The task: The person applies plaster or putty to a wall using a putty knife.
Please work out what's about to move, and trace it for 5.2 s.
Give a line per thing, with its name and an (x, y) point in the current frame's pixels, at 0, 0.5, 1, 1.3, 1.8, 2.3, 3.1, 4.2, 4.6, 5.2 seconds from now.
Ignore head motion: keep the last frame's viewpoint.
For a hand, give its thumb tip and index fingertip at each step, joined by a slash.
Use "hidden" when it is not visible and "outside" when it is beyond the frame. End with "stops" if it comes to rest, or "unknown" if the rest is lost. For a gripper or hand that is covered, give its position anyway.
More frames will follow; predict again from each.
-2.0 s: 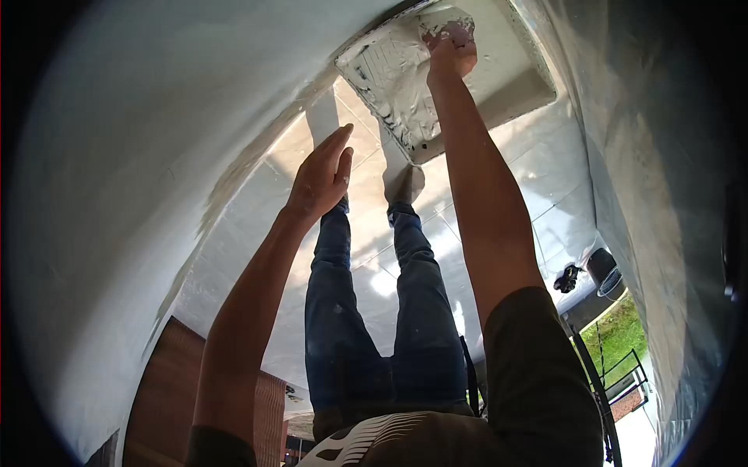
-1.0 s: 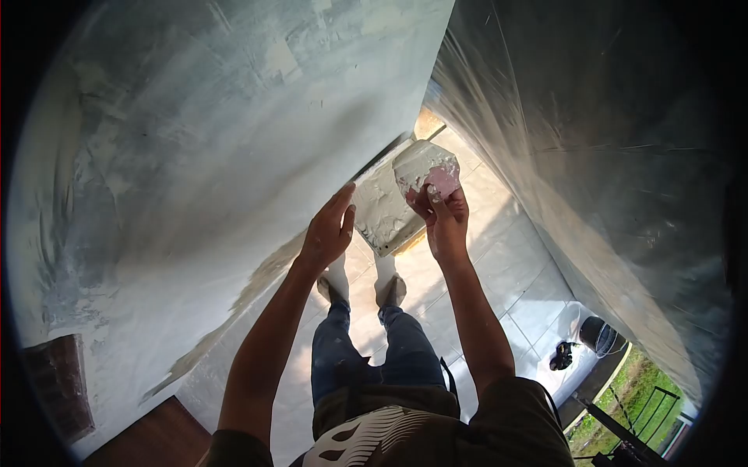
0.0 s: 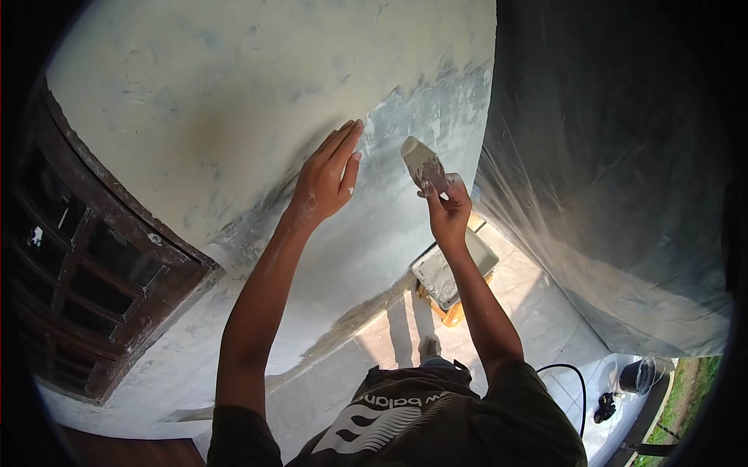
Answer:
red plastic putty scraper: (424, 167) (378, 127) (385, 162) (368, 137) (385, 129) (386, 144) (364, 153) (378, 140) (388, 129) (376, 128)
left hand: (356, 154)/(361, 126) (340, 98)/(353, 74) (349, 83)/(371, 61) (344, 88)/(363, 68) (347, 99)/(367, 80) (352, 87)/(375, 73) unknown
right hand: (428, 184)/(427, 172) (387, 149)/(379, 128) (387, 183)/(383, 162) (372, 159)/(364, 137) (384, 152)/(385, 130) (381, 166)/(385, 143) (364, 175)/(358, 152) (384, 160)/(376, 138) (388, 152)/(387, 127) (380, 151)/(377, 124)

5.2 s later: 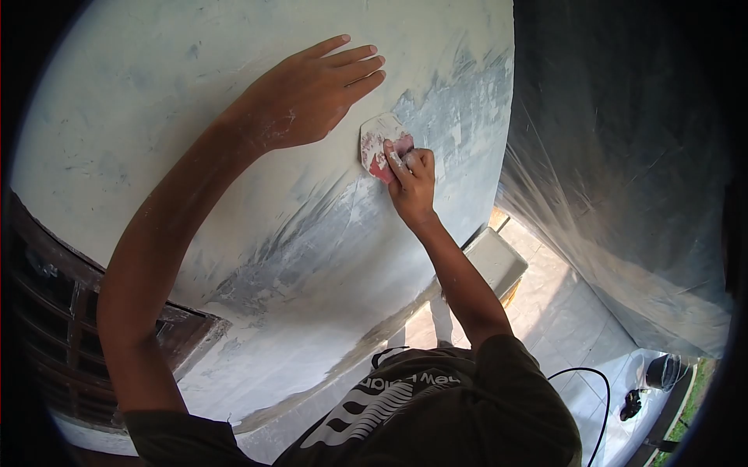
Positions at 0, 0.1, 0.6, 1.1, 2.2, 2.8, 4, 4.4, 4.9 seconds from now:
red plastic putty scraper: (385, 146) (382, 163) (365, 163) (376, 156) (380, 153) (364, 161) (372, 195) (376, 178) (381, 187)
right hand: (392, 173)/(384, 142) (390, 186)/(379, 159) (374, 190)/(362, 164) (384, 183)/(375, 155) (389, 180)/(381, 151) (372, 189)/(365, 159) (374, 217)/(371, 190) (378, 197)/(378, 167) (377, 201)/(383, 173)

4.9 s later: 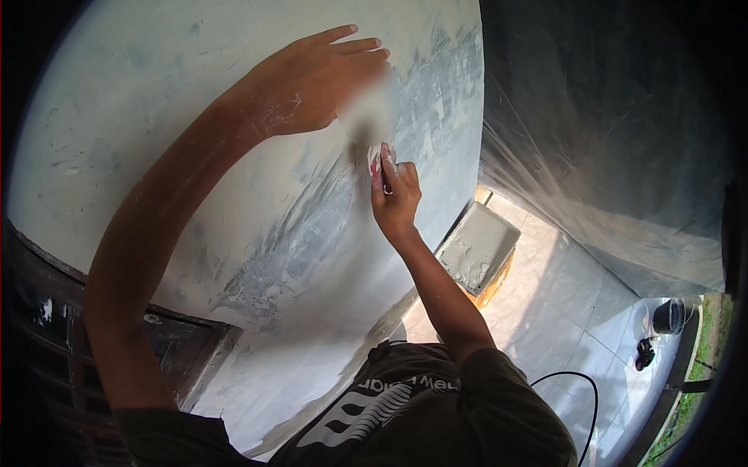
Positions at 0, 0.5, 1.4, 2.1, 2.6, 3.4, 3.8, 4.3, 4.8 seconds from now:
red plastic putty scraper: (380, 161) (369, 174) (329, 225) (323, 241) (311, 257) (334, 227) (368, 135) (381, 151) (317, 208)
right hand: (377, 176)/(382, 146) (368, 192)/(371, 162) (329, 250)/(327, 221) (326, 265)/(324, 237) (316, 279)/(312, 252) (336, 251)/(338, 214) (364, 161)/(376, 135) (372, 170)/(384, 140) (322, 234)/(325, 193)

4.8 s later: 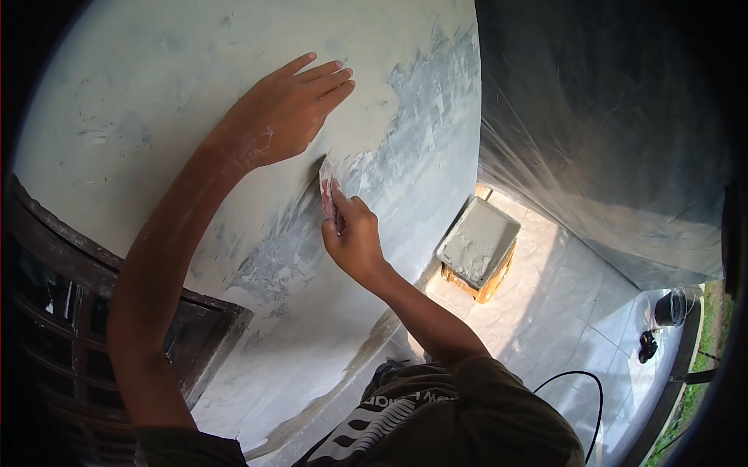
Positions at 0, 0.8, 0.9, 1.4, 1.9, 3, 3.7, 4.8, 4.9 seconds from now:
red plastic putty scraper: (330, 190) (370, 150) (385, 121) (351, 178) (317, 222) (321, 209) (311, 237) (326, 203) (307, 237)
right hand: (334, 215)/(337, 177) (367, 180)/(373, 146) (378, 149)/(384, 126) (342, 210)/(349, 174) (326, 248)/(326, 216) (324, 232)/(326, 202) (318, 259)/(318, 231) (323, 230)/(328, 200) (309, 262)/(311, 232)

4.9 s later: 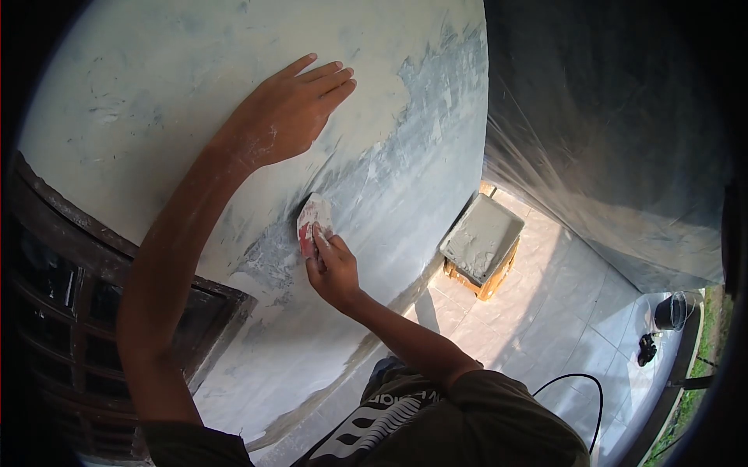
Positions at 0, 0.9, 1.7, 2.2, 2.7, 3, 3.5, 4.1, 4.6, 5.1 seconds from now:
red plastic putty scraper: (314, 224) (343, 191) (298, 264) (426, 202) (505, 182) (507, 211) (494, 251) (497, 265) (498, 256) (506, 265)
left hand: (320, 103)/(346, 82) (268, 135)/(298, 106) (268, 144)/(298, 113) (372, 110)/(398, 87) (463, 151)/(471, 138) (471, 197)/(474, 187) (466, 254)/(467, 245) (469, 268)/(467, 258) (470, 271)/(469, 263) (470, 276)/(469, 268)
right hand: (316, 249)/(318, 218) (333, 222)/(342, 190) (309, 281)/(304, 265) (439, 217)/(433, 203) (507, 193)/(504, 185) (510, 221)/(505, 217) (501, 255)/(498, 254) (498, 274)/(497, 272) (503, 263)/(500, 263) (509, 266)/(509, 266)

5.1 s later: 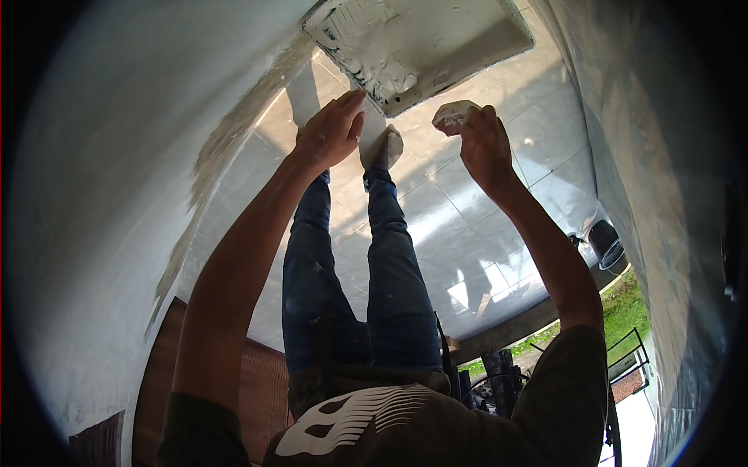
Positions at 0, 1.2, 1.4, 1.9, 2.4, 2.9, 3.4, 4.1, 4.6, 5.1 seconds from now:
red plastic putty scraper: (456, 117) (461, 123) (468, 85) (441, 84) (421, 82) (409, 94) (394, 66) (361, 50) (342, 29) (344, 32)
right hand: (462, 124)/(463, 122) (481, 129)/(476, 118) (492, 89)/(482, 79) (461, 71)/(448, 68) (441, 76)/(429, 75) (430, 88)/(420, 83) (401, 75)/(411, 71) (365, 62)/(374, 63) (344, 38)/(349, 31) (341, 38)/(352, 28)

